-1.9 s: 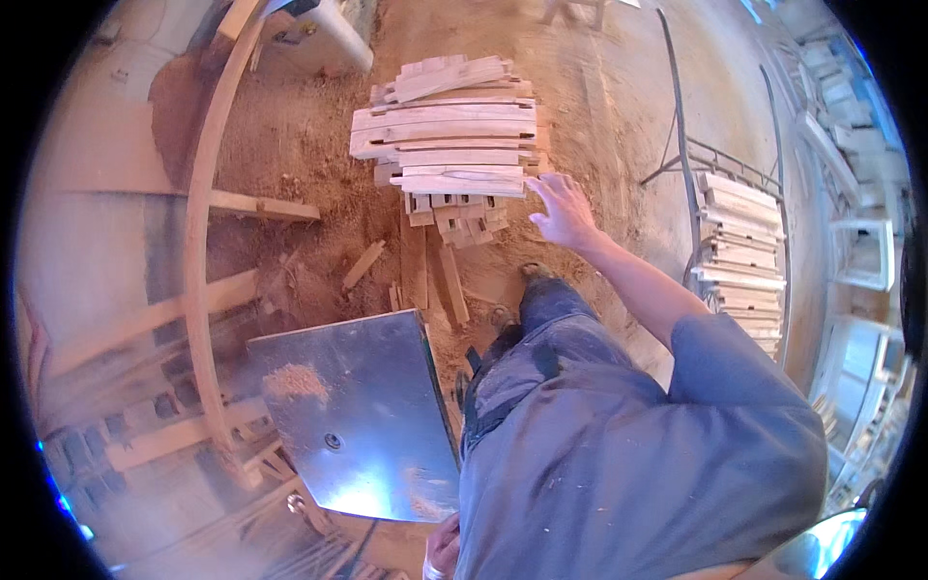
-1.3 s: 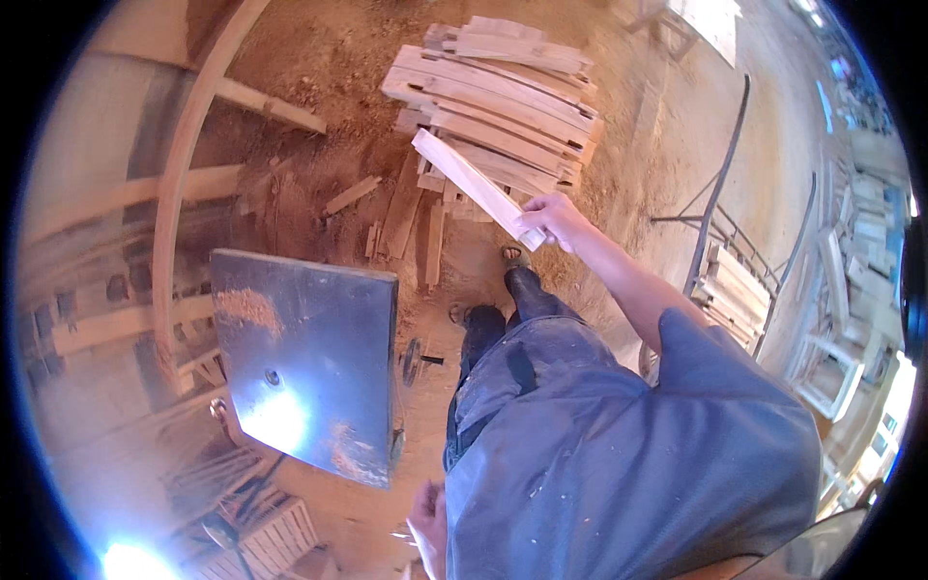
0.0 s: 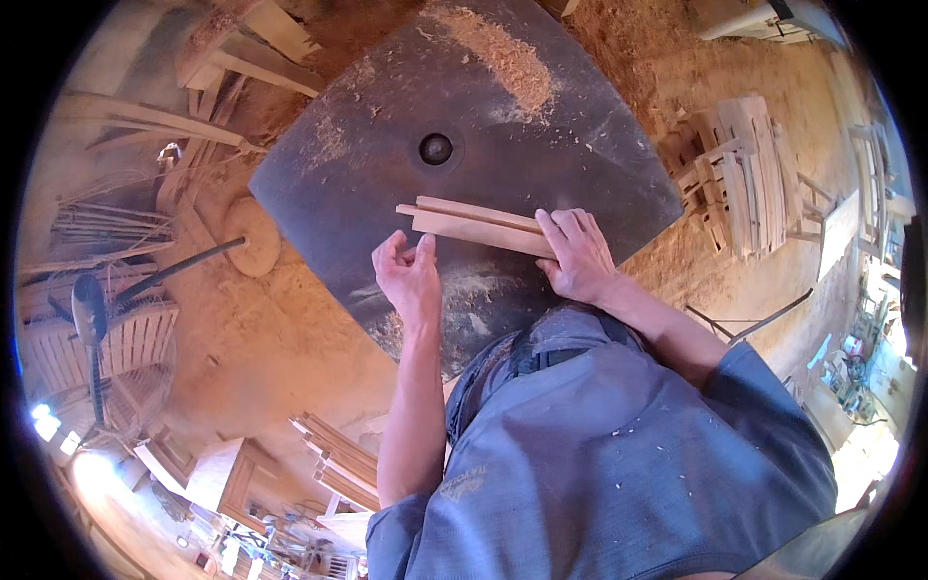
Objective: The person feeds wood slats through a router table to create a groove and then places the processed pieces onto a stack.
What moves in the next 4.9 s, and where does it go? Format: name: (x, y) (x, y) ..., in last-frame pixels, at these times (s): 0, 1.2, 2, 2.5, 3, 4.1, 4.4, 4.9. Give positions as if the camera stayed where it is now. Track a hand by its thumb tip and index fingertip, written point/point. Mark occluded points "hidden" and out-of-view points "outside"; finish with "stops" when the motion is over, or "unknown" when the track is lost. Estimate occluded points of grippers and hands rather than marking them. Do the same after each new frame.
short wooden slat with tenon ends: (487, 229) (489, 166) (400, 162) (357, 182) (426, 189) (492, 154) (472, 143) (393, 149)
left hand: (426, 238)/(400, 232) (439, 197)/(433, 199) (340, 219)/(335, 223) (370, 244)/(346, 212) (432, 220)/(426, 212) (454, 196)/(445, 197) (428, 193)/(421, 195) (345, 214)/(341, 223)
right hand: (547, 262)/(537, 214) (544, 241)/(542, 192) (445, 199)/(422, 172) (359, 231)/(335, 192) (506, 240)/(477, 202) (552, 227)/(545, 187) (534, 215)/(522, 179) (441, 200)/(421, 177)

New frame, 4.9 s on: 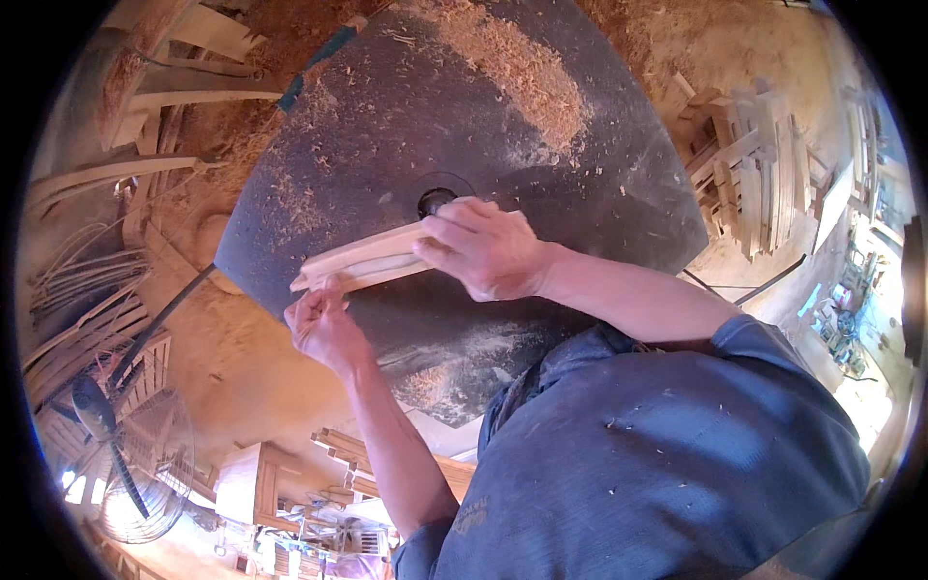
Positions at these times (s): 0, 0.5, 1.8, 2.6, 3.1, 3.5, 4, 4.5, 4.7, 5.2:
short wooden slat with tenon ends: (394, 255) (425, 333) (660, 434) (664, 435) hidden hidden hidden hidden hidden hidden
short wooden slat with tenon ends: hidden hidden (770, 217) (770, 217) (771, 204) (766, 206) (726, 260) (550, 280) (545, 282) (526, 263)
left hand: (335, 282)/(333, 294) (353, 333)/(352, 346) (620, 343)/(621, 326) (584, 369)/(582, 352) (538, 352)/(533, 340) (565, 357)/(559, 348) (623, 352)/(613, 341) (478, 316)/(460, 310) (478, 285)/(461, 285) (457, 261)/(454, 270)
right hand: (452, 269)/(425, 247) (451, 312)/(424, 289) (635, 404)/(625, 411) (668, 331)/(672, 325) (756, 232)/(772, 224) (757, 229)/(756, 212) (732, 287)/(706, 262) (603, 277)/(587, 263) (601, 281)/(591, 263) (582, 281)/(581, 246)

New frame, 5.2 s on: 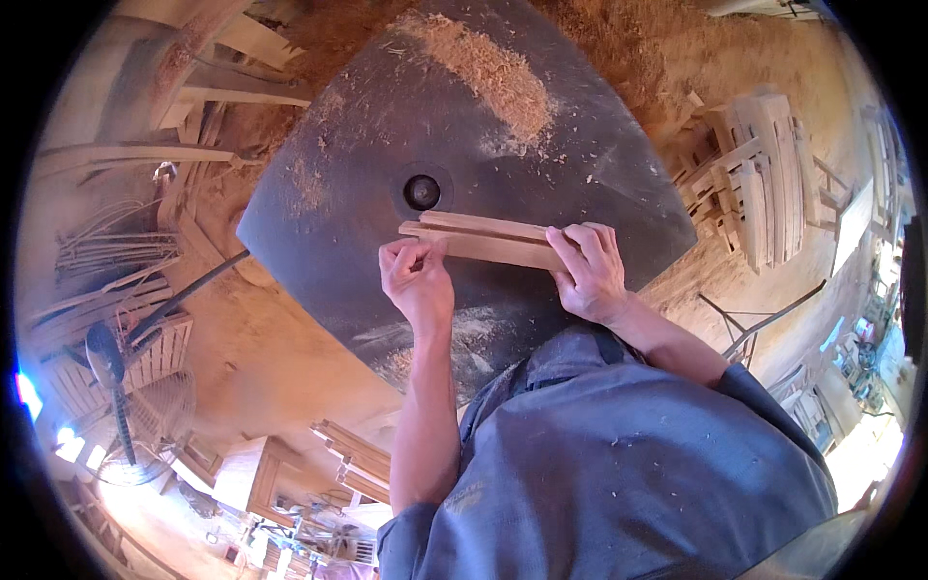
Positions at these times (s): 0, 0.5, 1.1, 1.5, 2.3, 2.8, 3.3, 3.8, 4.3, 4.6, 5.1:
short wooden slat with tenon ends: (493, 242) (482, 230) (455, 222) (384, 224) (338, 309) (452, 261) (488, 237) (473, 227) (435, 219) (391, 225) (351, 277)
left hand: (440, 245)/(435, 251) (436, 240)/(427, 243) (418, 237)/(409, 240) (357, 248)/(349, 255) (374, 314)/(355, 298) (422, 284)/(398, 284) (449, 241)/(443, 248) (440, 232)/(431, 240) (396, 231)/(391, 236) (350, 245)/(346, 254) (323, 306)/(320, 308)
right hand: (560, 271)/(551, 231) (558, 267)/(546, 225) (538, 253)/(519, 220) (465, 241)/(436, 213) (377, 388)/(320, 363) (532, 269)/(501, 242) (558, 270)/(541, 235) (550, 264)/(531, 228) (510, 249)/(487, 212) (452, 243)/(422, 210) (377, 280)/(370, 261)

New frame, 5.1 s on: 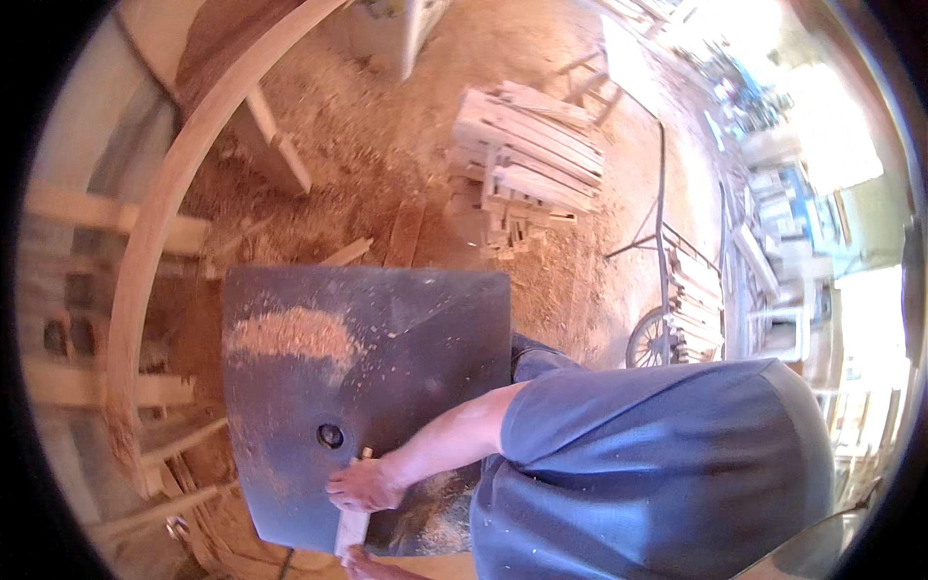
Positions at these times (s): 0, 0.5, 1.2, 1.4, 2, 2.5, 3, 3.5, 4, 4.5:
short wooden slat with tenon ends: hidden (712, 376) (712, 376) (712, 376) (713, 366) (717, 351) (716, 326) (719, 320) hidden hidden
short wooden slat with tenon ends: (355, 515) (426, 434) (694, 349) (698, 353) (694, 365) (698, 350) (697, 326) (703, 314) hidden hidden
left hand: (361, 545)/(361, 548) (388, 494)/(381, 495) (563, 377)/(554, 369) (558, 368)/(551, 359) (561, 381)/(549, 374) (563, 370)/(553, 362) (553, 373)/(547, 366) (561, 373)/(555, 366) (594, 391)/(584, 382) (566, 463)/(555, 463)
right hand: (367, 505)/(352, 498) (466, 424)/(449, 411) (677, 358)/(685, 369) (681, 370)/(696, 378) (680, 382)/(697, 387) (687, 365)/(704, 370) (691, 345)/(706, 341) (689, 311)/(698, 327) (654, 309)/(655, 311) (576, 225)/(574, 197)

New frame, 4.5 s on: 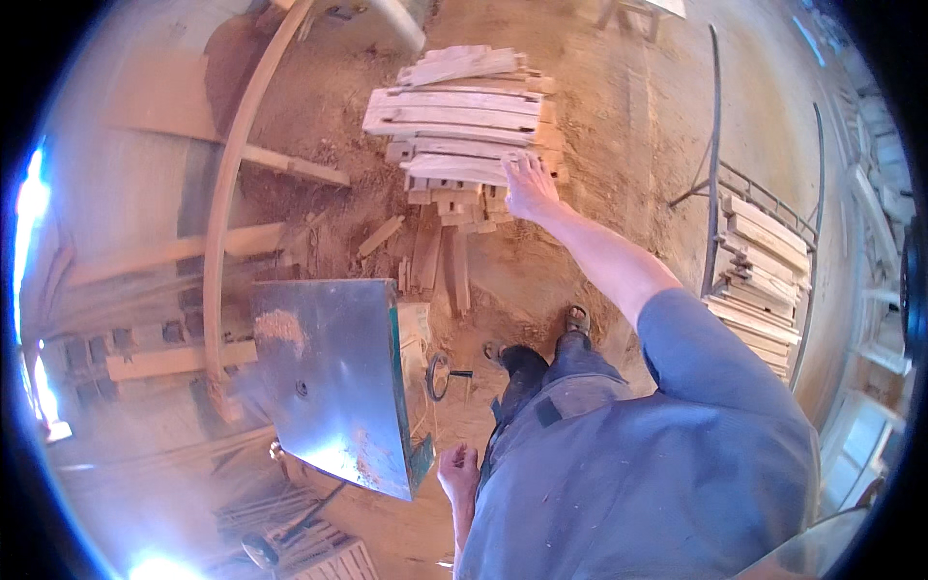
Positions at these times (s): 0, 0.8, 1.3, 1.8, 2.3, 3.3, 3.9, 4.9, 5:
short wooden slat with tenon ends: (461, 170) (394, 271) (350, 375) (329, 405) (320, 400) (307, 390) (298, 398) (277, 438) (296, 420)
left hand: (472, 450)/(465, 446) (407, 389)/(405, 380) (370, 367)/(369, 363) (342, 417)/(336, 422) (330, 401)/(328, 407) (325, 402)/(318, 406) (313, 418)/(310, 421) (310, 432)/(319, 426) (317, 415)/(325, 407)
right hand: (517, 192)/(511, 159) (470, 287)/(440, 282) (411, 376)/(392, 349) (372, 383)/(347, 383) (366, 388)/(337, 377) (358, 389)/(331, 376) (326, 396)/(309, 388) (310, 449)/(283, 438) (342, 413)/(316, 406)

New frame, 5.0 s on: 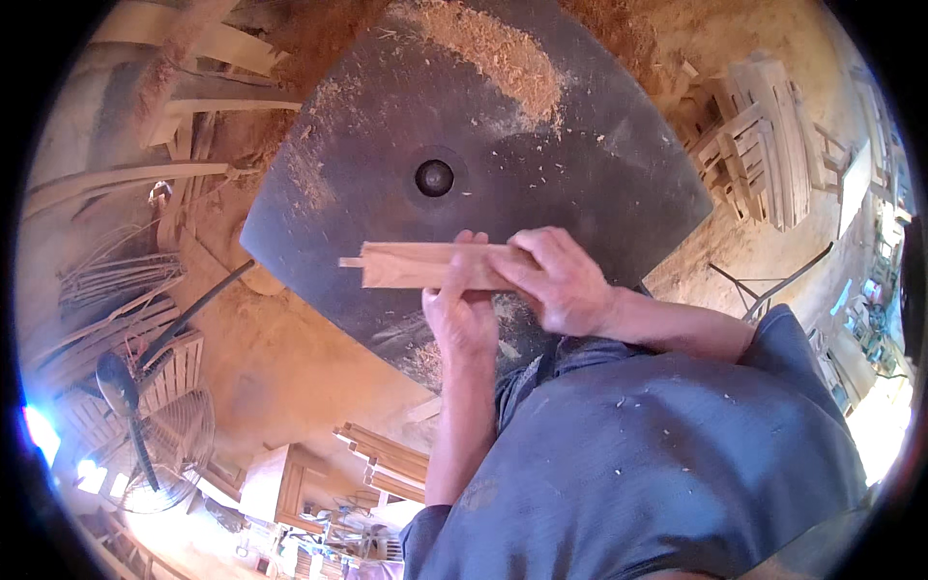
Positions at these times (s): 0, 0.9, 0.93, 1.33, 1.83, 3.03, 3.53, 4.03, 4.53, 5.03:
short wooden slat with tenon ends: (442, 267) (497, 229) (496, 229) (482, 222) (419, 211) (612, 215) (696, 379) (717, 390) hidden hidden
left hand: (452, 260)/(450, 241) (456, 229)/(448, 235) (456, 229)/(448, 234) (444, 226)/(436, 230) (366, 230)/(361, 237) (424, 294)/(417, 288) (586, 321)/(582, 309) (615, 342)/(616, 328) (554, 346)/(549, 334) (540, 361)/(535, 354)
right hand: (531, 294)/(498, 260) (562, 262)/(552, 226) (562, 262)/(551, 226) (553, 256)/(538, 220) (482, 237)/(452, 203) (609, 267)/(631, 242) (688, 371)/(679, 379) (702, 366)/(698, 365) (711, 290)/(718, 281) (756, 207)/(776, 192)

